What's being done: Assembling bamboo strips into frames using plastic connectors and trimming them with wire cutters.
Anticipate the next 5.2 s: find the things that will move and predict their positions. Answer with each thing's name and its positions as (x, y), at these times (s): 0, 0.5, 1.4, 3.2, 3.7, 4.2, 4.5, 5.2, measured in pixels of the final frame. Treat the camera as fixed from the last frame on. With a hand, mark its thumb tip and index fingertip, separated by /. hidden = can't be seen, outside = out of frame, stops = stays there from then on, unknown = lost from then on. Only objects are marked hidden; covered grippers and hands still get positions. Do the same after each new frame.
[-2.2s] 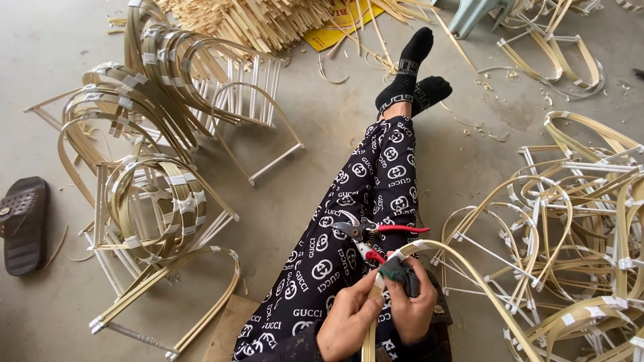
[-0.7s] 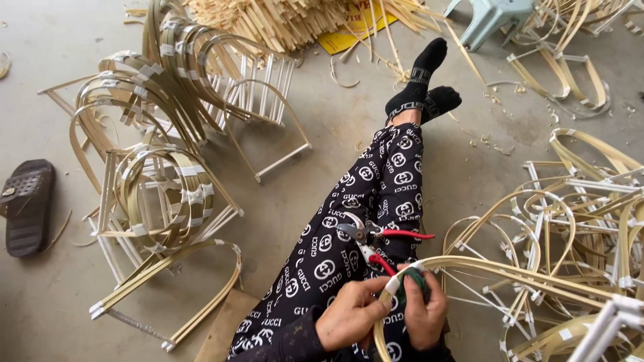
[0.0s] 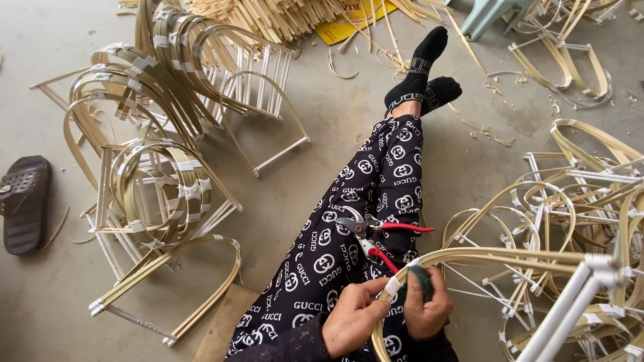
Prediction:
green scouring pad: (420, 282) (429, 284) (406, 291) (505, 322) (476, 328) (446, 334) hidden hidden
U-shaped bamboo frame: (488, 282) (478, 288) (475, 278) hidden hidden hidden hidden hidden
U-shaped bamboo frame: (264, 121) (264, 121) (264, 121) (264, 121) (280, 139) (366, 172) (388, 182) (297, 277)
left hand: (388, 304)/(400, 287) (383, 313)/(389, 288) (382, 314)/(401, 297) (280, 179)/(275, 162) (288, 170)/(296, 164) (337, 182)/(335, 137) (313, 171)/(307, 128) (330, 240)/(343, 229)
right hand: (412, 274)/(417, 271) (420, 275)/(423, 271) (399, 289)/(404, 273) (509, 309)/(508, 303) unknown

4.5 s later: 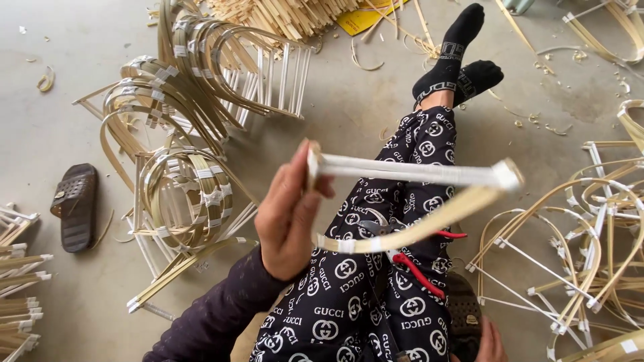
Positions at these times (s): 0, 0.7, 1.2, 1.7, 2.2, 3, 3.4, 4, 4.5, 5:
red-handled cutters: (404, 251) (398, 232) (440, 281) (450, 276) (478, 299) (410, 264) (409, 257) stops
U-shaped bamboo frame: (402, 201) (309, 295) (366, 312) (390, 307) (377, 320) (353, 271) (411, 249) (463, 253) (443, 240) (469, 281)
left hand: (315, 191)/(305, 143) (348, 252)/(362, 239) (361, 276)/(378, 270) (334, 300)/(363, 270) (397, 285)/(413, 276) (311, 203)/(326, 184) (329, 228)/(336, 190) (350, 250)/(380, 242) (312, 223)/(353, 266) (368, 236)/(381, 289)
right hand: (455, 351)/(487, 317) (404, 261)/(422, 216) (440, 298)/(445, 265) (417, 307)/(415, 275) (448, 315)/(466, 277) (402, 290)/(415, 240) (452, 286)/(439, 265) (522, 296)/(516, 274) (458, 340)/(473, 329) (467, 302)/(443, 280)

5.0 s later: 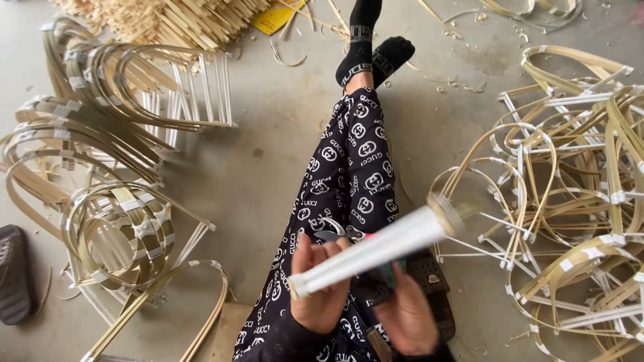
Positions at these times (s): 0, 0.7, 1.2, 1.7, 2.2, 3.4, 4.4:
green scouring pad: (382, 269) (358, 274) (351, 272) (371, 240) (367, 247) (347, 259) (355, 254)
U-shaped bamboo frame: (377, 251) (440, 273) (384, 262) (369, 277) (372, 280) (316, 255) (376, 242)
left hand: (291, 235)/(312, 282) (332, 275)/(348, 273) (315, 286)/(338, 286) (310, 295)/(332, 283) (346, 295)/(354, 264) (335, 289)/(347, 265) (331, 291)/(342, 279)
right hand: (405, 268)/(383, 253) (346, 274)/(354, 247) (353, 281)/(344, 261) (362, 247)/(362, 230) (361, 250)/(373, 227) (341, 266)/(344, 253) (352, 259)/(365, 228)

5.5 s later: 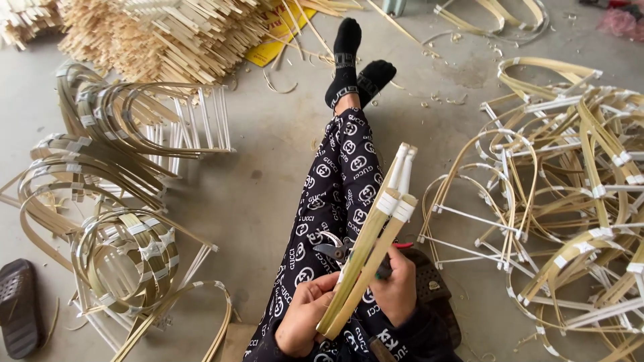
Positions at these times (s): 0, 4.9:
left hand: (339, 290)/(356, 275) (228, 292)/(225, 271)

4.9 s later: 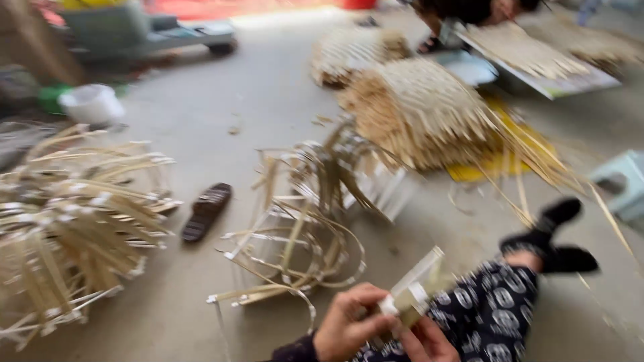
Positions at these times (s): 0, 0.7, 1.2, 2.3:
U-shaped bamboo frame: (413, 290) (428, 283) (496, 351) outside
left hand: (391, 319)/(395, 303) (381, 326)/(388, 305) outside outside

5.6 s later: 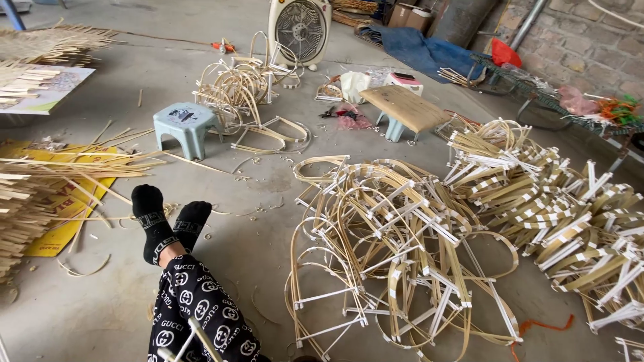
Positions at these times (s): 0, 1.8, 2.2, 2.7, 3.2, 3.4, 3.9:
left hand: (180, 211)/(179, 213) outside outside outside outside outside outside
right hand: (305, 335)/(300, 343) outside outside outside outside outside outside

